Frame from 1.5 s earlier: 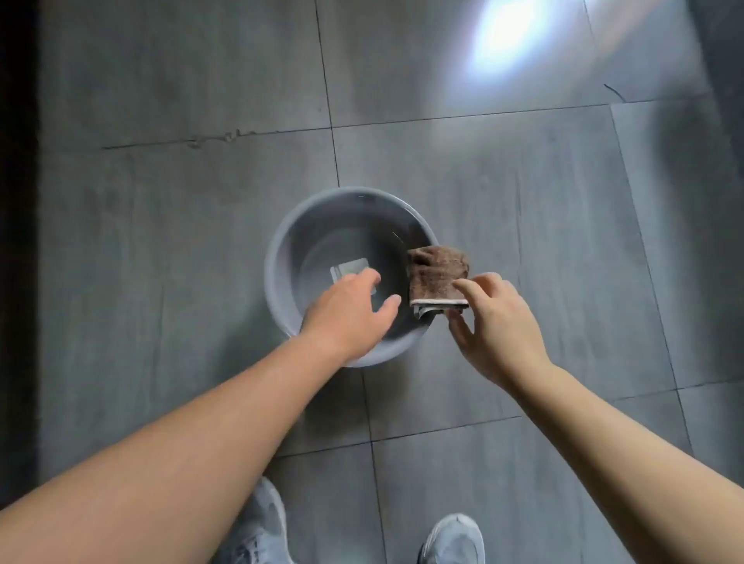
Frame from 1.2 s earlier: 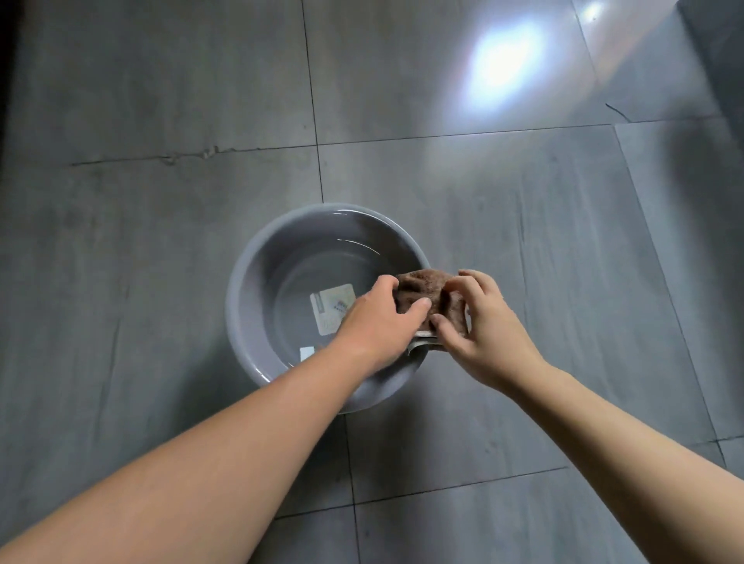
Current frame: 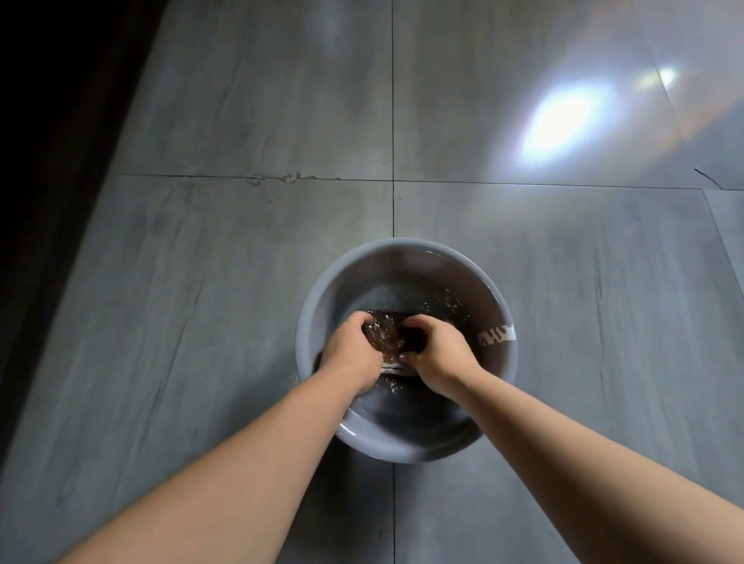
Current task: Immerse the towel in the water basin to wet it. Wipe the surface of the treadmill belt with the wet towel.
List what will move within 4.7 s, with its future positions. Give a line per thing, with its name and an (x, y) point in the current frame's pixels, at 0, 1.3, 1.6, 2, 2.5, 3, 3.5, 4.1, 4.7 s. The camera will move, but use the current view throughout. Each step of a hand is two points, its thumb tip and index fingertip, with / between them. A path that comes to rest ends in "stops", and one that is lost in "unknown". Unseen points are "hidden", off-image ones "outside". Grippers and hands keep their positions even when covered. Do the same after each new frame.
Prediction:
brown folded towel: (393, 343) (410, 337) (408, 339) (405, 344) (406, 350) (406, 358) (361, 447) hidden hidden
left hand: (376, 352)/(372, 316) (387, 316)/(383, 334) (394, 298)/(411, 329) (392, 290)/(394, 321) (382, 305)/(398, 339) (402, 319)/(394, 330) (338, 418)/(355, 413) unknown
right hand: (403, 356)/(402, 322) (409, 293)/(408, 336) (411, 299)/(400, 330) (401, 304)/(393, 319) (402, 315)/(410, 339) (402, 328)/(407, 328) (361, 400)/(395, 349) unknown

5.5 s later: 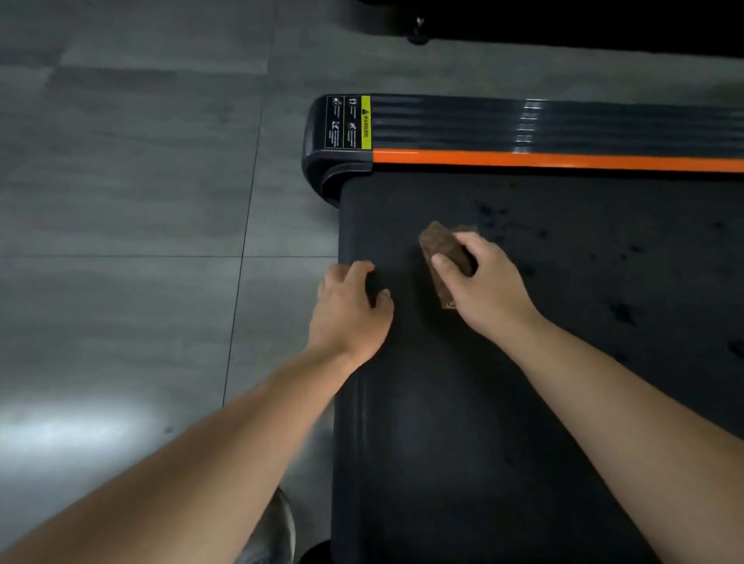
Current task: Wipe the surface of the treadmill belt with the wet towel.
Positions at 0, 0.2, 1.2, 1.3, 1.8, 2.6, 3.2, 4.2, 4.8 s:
brown folded towel: (448, 262) (422, 209) (376, 205) (376, 232) (383, 190) (405, 185) (370, 338) (341, 257) (356, 236)
left hand: (385, 288)/(372, 263) (394, 288)/(364, 251) (383, 304)/(339, 263) (384, 304)/(340, 263) (380, 317)/(340, 276) (380, 328)/(343, 285) (378, 389)/(347, 338) (378, 370)/(352, 333) (375, 368)/(358, 339)
right hand: (438, 252)/(441, 237) (413, 218)/(413, 195) (362, 222)/(357, 200) (368, 250)/(355, 229) (365, 202)/(361, 184) (387, 192)/(387, 177) (366, 362)/(348, 343) (329, 285)/(335, 264) (341, 252)/(343, 242)

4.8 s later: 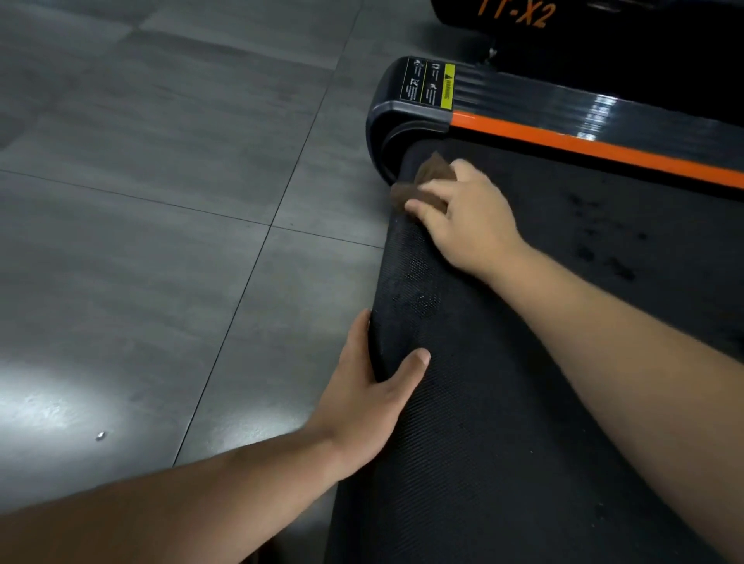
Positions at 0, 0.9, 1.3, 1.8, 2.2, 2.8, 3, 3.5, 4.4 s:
brown folded towel: (425, 187) (439, 302) (453, 353) (414, 558) outside outside (440, 522) (516, 279) (567, 155)
left hand: (426, 349)/(408, 308) (389, 411)/(372, 359) (371, 399)/(371, 374) (382, 410)/(369, 385) (375, 404)/(383, 402) (358, 347)/(388, 371) (418, 328)/(398, 292) (449, 245)/(448, 202) (488, 257)/(465, 205)
right hand: (404, 200)/(405, 196) (417, 315)/(414, 297) (433, 369)/(428, 352) outside/(374, 548) outside outside (426, 562)/(410, 519) (490, 307)/(479, 285) (552, 155)/(557, 167)

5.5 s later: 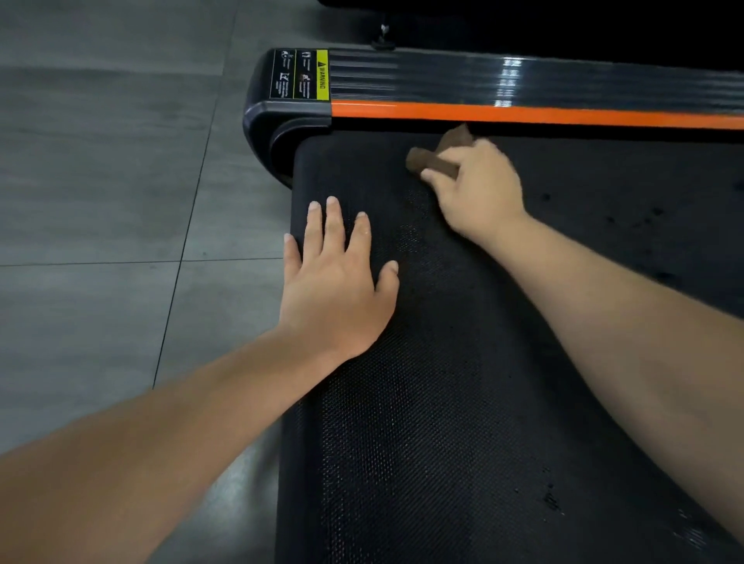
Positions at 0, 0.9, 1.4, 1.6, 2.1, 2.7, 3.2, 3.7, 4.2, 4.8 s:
brown folded towel: (442, 156) (430, 291) (473, 228) (442, 342) (473, 320) (460, 529) (488, 488) outside outside (556, 377)
left hand: (389, 257)/(359, 206) (379, 318)/(345, 257) (376, 330)/(349, 266) (369, 335)/(348, 271) (371, 377)/(353, 311) (364, 418)/(352, 347) (366, 439)/(354, 367) (378, 463)/(350, 388) (444, 430)/(416, 368) (449, 394)/(424, 331)
right hand: (418, 166)/(421, 165) (408, 327)/(396, 306) (445, 239)/(444, 228) (420, 370)/(409, 344) (455, 339)/(449, 319) outside/(418, 530) (488, 525)/(460, 479) outside outside (530, 404)/(521, 375)

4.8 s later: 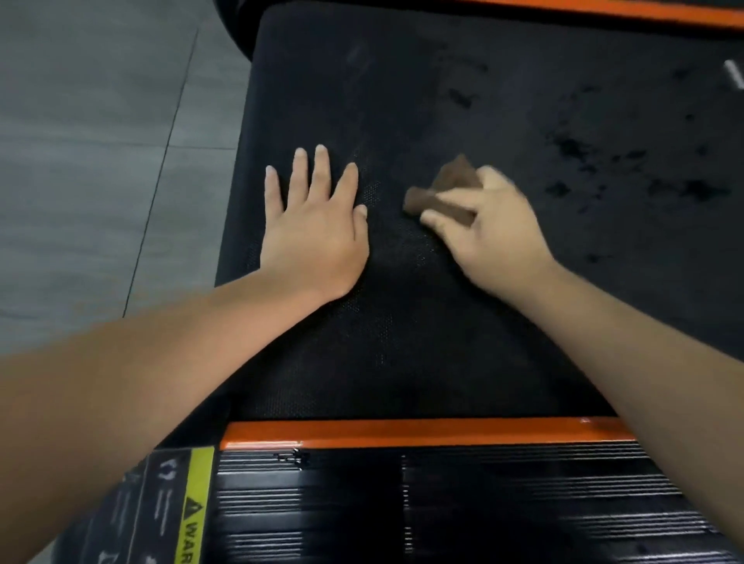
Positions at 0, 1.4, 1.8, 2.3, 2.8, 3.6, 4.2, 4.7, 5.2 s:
brown folded towel: (444, 194) (460, 72) (459, 52) (424, 61) outside (460, 35) (506, 31) (461, 99) (476, 115)
left hand: (356, 202)/(345, 159) (376, 163)/(361, 126) (410, 136)/(371, 97) (411, 135)/(372, 94) (413, 136)/(373, 92) (412, 136)/(372, 95) (417, 142)/(377, 98) (416, 145)/(379, 101) (392, 141)/(376, 100)
right hand: (419, 212)/(421, 198) (436, 83)/(439, 80) (434, 70)/(438, 78) (408, 88)/(404, 84) (417, 8)/(422, 19) (442, 57)/(445, 65) (487, 31)/(492, 45) (445, 112)/(445, 112) (461, 130)/(457, 126)

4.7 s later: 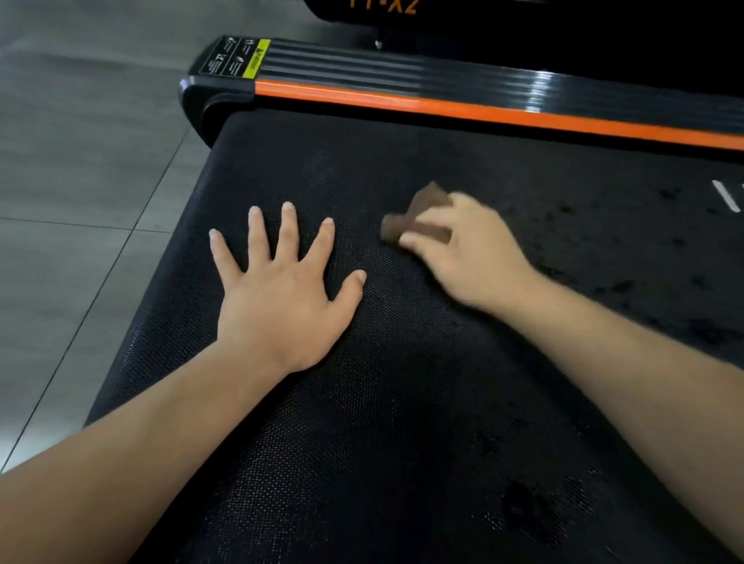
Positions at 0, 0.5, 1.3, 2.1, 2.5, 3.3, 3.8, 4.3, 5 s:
brown folded towel: (417, 219) (432, 239) (443, 264) (450, 351) (466, 376) (534, 415) (498, 389) (488, 402) (479, 292)
left hand: (360, 270)/(327, 216) (336, 262)/(324, 214) (320, 315)/(307, 259) (337, 347)/(336, 289) (345, 394)/(331, 312) (403, 339)/(389, 284) (404, 338)/(387, 280) (401, 336)/(388, 281) (403, 285)/(396, 237)
right hand: (398, 233)/(401, 230) (413, 256)/(414, 247) (421, 280)/(421, 267) (427, 373)/(421, 352) (443, 401)/(434, 372) (506, 443)/(497, 417) (478, 421)/(465, 384) (465, 446)/(441, 414) (457, 315)/(447, 295)

